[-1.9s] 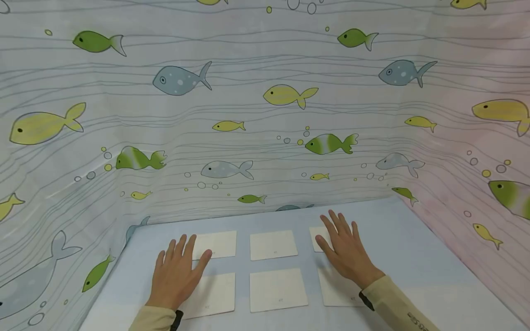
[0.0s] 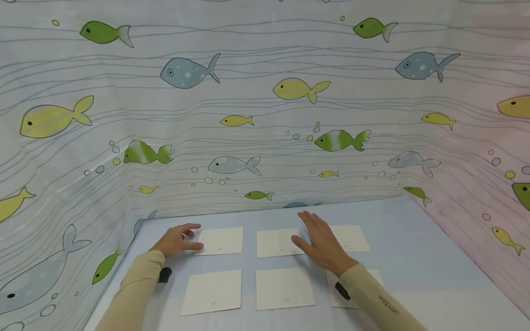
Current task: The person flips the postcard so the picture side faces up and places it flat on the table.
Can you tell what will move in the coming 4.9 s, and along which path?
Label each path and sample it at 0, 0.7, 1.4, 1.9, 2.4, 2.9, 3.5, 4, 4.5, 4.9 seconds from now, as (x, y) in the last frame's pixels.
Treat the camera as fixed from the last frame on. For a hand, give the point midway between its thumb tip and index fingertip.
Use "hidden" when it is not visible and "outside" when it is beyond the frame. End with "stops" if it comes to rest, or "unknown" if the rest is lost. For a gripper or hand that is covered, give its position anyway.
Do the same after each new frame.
right hand: (291, 227) (269, 219) (250, 229) (240, 233) (237, 236) (238, 240) (236, 240) (236, 238) (235, 235) (235, 231)

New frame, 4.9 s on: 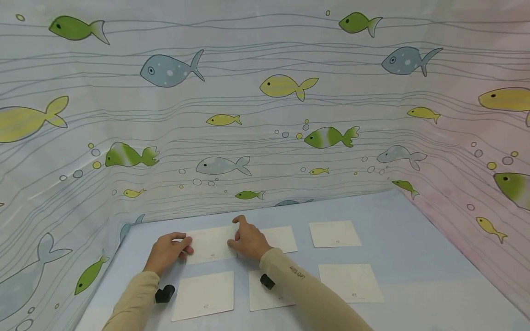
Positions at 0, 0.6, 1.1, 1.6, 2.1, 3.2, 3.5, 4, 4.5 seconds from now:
white postcard with blue circles: (210, 245) (210, 245) (211, 243) (210, 238) (209, 228) (209, 242) (209, 252) stops
left hand: (182, 239) (182, 239) (182, 237) (181, 235) (183, 233) (185, 253) (185, 262) (187, 267) (188, 263)
right hand: (226, 232) (224, 232) (224, 231) (223, 232) (223, 227) (222, 251) (223, 260) stops

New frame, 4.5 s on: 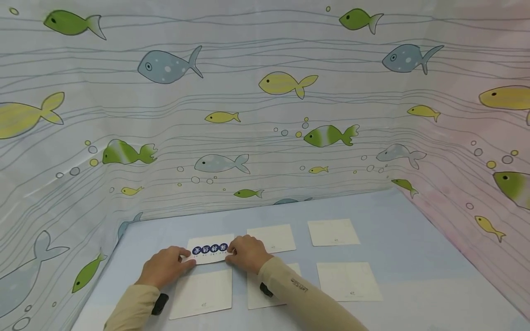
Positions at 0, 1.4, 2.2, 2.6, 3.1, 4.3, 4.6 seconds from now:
left hand: (186, 262) (185, 260) (172, 264) (180, 279) (183, 287) (181, 287) (177, 287)
right hand: (222, 258) (223, 258) (224, 254) (221, 263) (224, 270) (224, 284) (222, 282)

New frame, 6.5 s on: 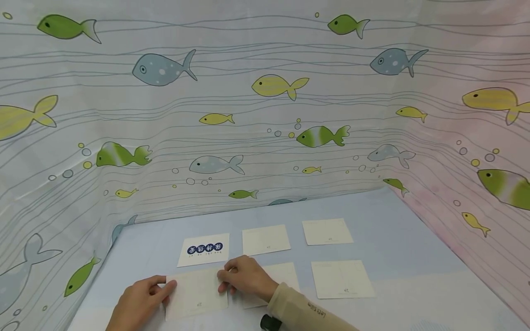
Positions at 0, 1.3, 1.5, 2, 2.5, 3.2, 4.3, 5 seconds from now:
postcard with red MONEY front: (196, 293) (198, 279) (197, 276) (199, 273) (197, 281) (194, 301) (196, 299) (198, 294)
left hand: (167, 284) (167, 276) (167, 276) (170, 286) (167, 299) (162, 318) (169, 321) (170, 316)
right hand: (213, 280) (213, 269) (212, 268) (213, 279) (213, 292) (206, 310) (208, 314) (209, 306)

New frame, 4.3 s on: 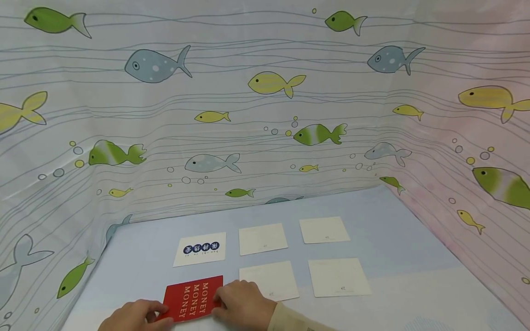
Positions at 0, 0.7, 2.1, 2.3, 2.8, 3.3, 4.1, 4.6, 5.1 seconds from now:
left hand: (165, 322) (166, 317) (166, 310) (168, 309) (173, 294) (194, 275) (217, 250) (231, 240) (238, 237)
right hand: (204, 314) (205, 307) (206, 303) (207, 301) (215, 284) (232, 270) (263, 252) (277, 238) (281, 232)

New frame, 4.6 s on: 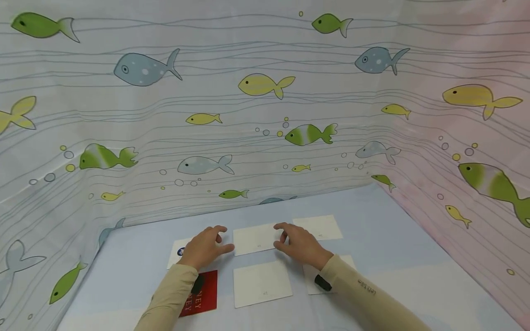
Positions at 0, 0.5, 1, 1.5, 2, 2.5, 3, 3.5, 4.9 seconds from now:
left hand: (225, 241) (231, 237) (233, 241) (233, 241) (231, 239) (230, 236) (230, 235) (231, 233) (237, 234)
right hand: (270, 238) (275, 232) (272, 232) (269, 234) (269, 233) (269, 231) (271, 226) stops

